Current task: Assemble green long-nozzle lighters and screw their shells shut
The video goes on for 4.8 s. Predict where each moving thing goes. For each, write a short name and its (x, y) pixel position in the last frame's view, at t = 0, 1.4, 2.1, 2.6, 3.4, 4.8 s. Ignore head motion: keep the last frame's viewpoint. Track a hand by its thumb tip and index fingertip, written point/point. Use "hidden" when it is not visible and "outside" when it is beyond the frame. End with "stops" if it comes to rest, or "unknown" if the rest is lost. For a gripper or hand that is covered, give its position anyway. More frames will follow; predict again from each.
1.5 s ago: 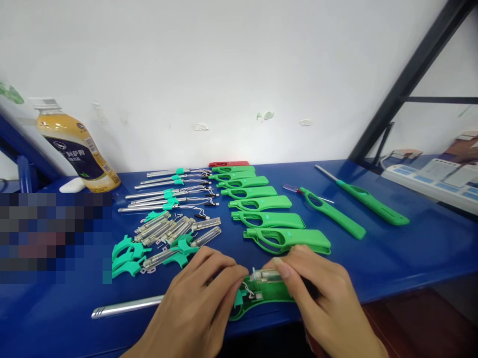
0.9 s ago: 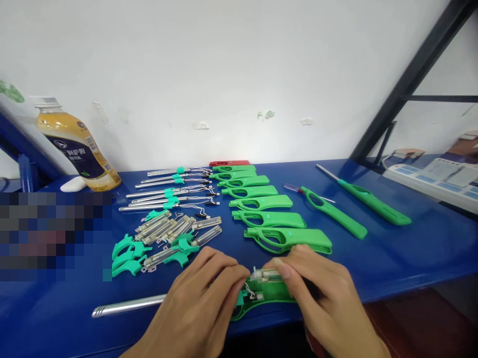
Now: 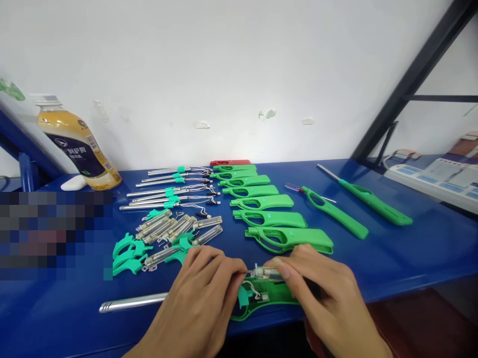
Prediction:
clear lighter fuel tank: (271, 272) (271, 276) (271, 275) (268, 278) (269, 277) (275, 282)
left hand: (234, 272)/(249, 279) (240, 274)/(252, 281) (241, 276)/(251, 280) (238, 279)/(252, 285) (239, 277)/(253, 286) (243, 303)/(250, 282)
right hand: (279, 263)/(268, 277) (280, 271)/(265, 277) (284, 272)/(267, 279) (278, 279)/(262, 275) (279, 274)/(263, 275) (272, 281)/(271, 280)

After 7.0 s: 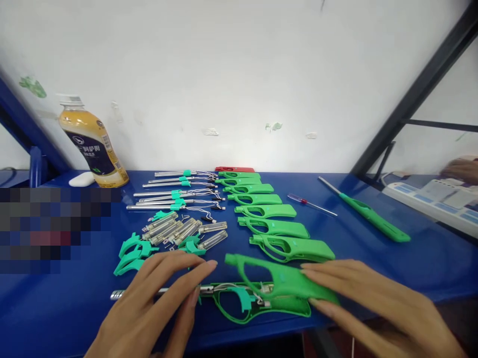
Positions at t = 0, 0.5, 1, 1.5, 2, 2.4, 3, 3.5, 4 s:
green lighter shell cover: (284, 280) (292, 271) (277, 276) (278, 275) (267, 296) (264, 297) stops
left hand: (182, 287)/(212, 267) (212, 288)/(232, 285) (216, 283)/(230, 292) (212, 283)/(234, 288) (201, 292)/(210, 262) (204, 284)/(228, 272) (199, 283)/(227, 280) (189, 300)/(226, 279) (178, 302)/(202, 287)
right hand: (321, 298)/(309, 274) (327, 296)/(316, 269) (308, 293)/(298, 271) (311, 293)/(300, 272) (302, 308)/(290, 293) (291, 308)/(279, 295) (290, 308)/(275, 295) (290, 313)/(277, 293) (284, 315)/(278, 297)

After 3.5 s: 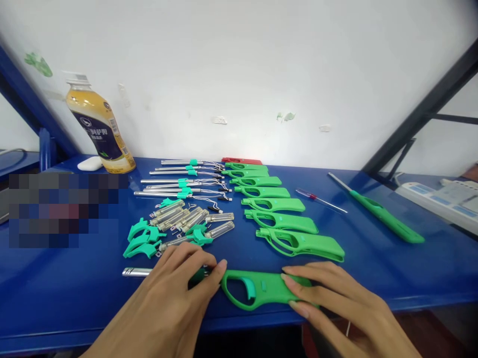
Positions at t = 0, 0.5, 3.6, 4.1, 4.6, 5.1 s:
green lighter body with metal nozzle: (235, 288) (235, 291) (211, 286) stops
green lighter shell cover: (267, 287) (268, 290) (243, 284) stops
small screwdriver with red and clear handle: (315, 198) (315, 198) (315, 198) (315, 198) (306, 193) (441, 178)
left hand: (196, 284)/(234, 267) (186, 286)/(208, 274) (204, 219)/(201, 227) (202, 217)/(201, 227) (213, 214)/(217, 225) (253, 237)/(254, 255)
right hand: (297, 304)/(283, 284) (292, 305)/(285, 288) (392, 222)/(389, 224) (365, 218)/(360, 213) (306, 207)/(304, 194) (392, 198)/(424, 162)

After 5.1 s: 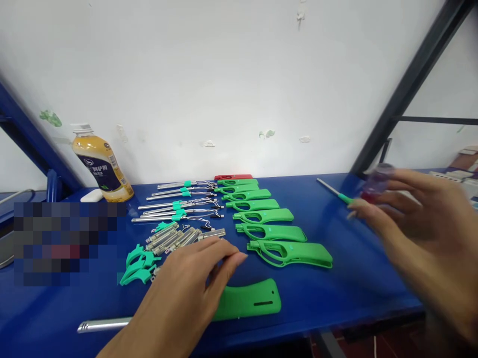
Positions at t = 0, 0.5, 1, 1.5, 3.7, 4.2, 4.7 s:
green lighter body with metal nozzle: (217, 306) (204, 307) (202, 308) (204, 309) (197, 306) (195, 306) (200, 310)
green lighter shell cover: (235, 301) (249, 301) (267, 299) (270, 300) (275, 301) (271, 297) (262, 298)
small screwdriver with red and clear handle: (373, 186) (320, 242) (303, 253) (303, 266) (297, 268) (293, 266) (289, 264)
left hand: (236, 253)/(239, 271) (246, 262)/(263, 267) (252, 280)/(278, 252) (257, 286)/(283, 245) (267, 286)/(286, 244) (264, 284)/(282, 240) (253, 306)/(269, 279)
right hand: (352, 203)/(369, 171) (301, 248)/(356, 210) (291, 263)/(324, 235) (289, 269)/(328, 246) (284, 276)/(294, 266) unknown

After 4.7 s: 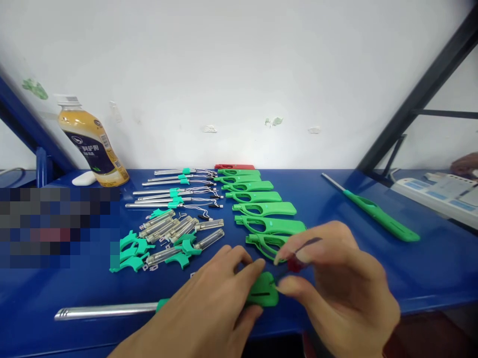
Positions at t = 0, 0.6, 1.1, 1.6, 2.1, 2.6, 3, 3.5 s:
left hand: (249, 299)/(267, 273) (236, 299)/(250, 294) (235, 306)/(252, 292) (241, 308)/(251, 297) (244, 308)/(248, 298) (240, 301)/(250, 296) (231, 302)/(251, 285) (222, 303)/(252, 276)
right hand: (279, 272)/(295, 255) (302, 249)/(293, 247) (290, 259)/(287, 240) (299, 252)/(277, 234) (303, 248)/(279, 231) (282, 266)/(282, 242) (289, 262)/(289, 250) (290, 253)/(277, 243)

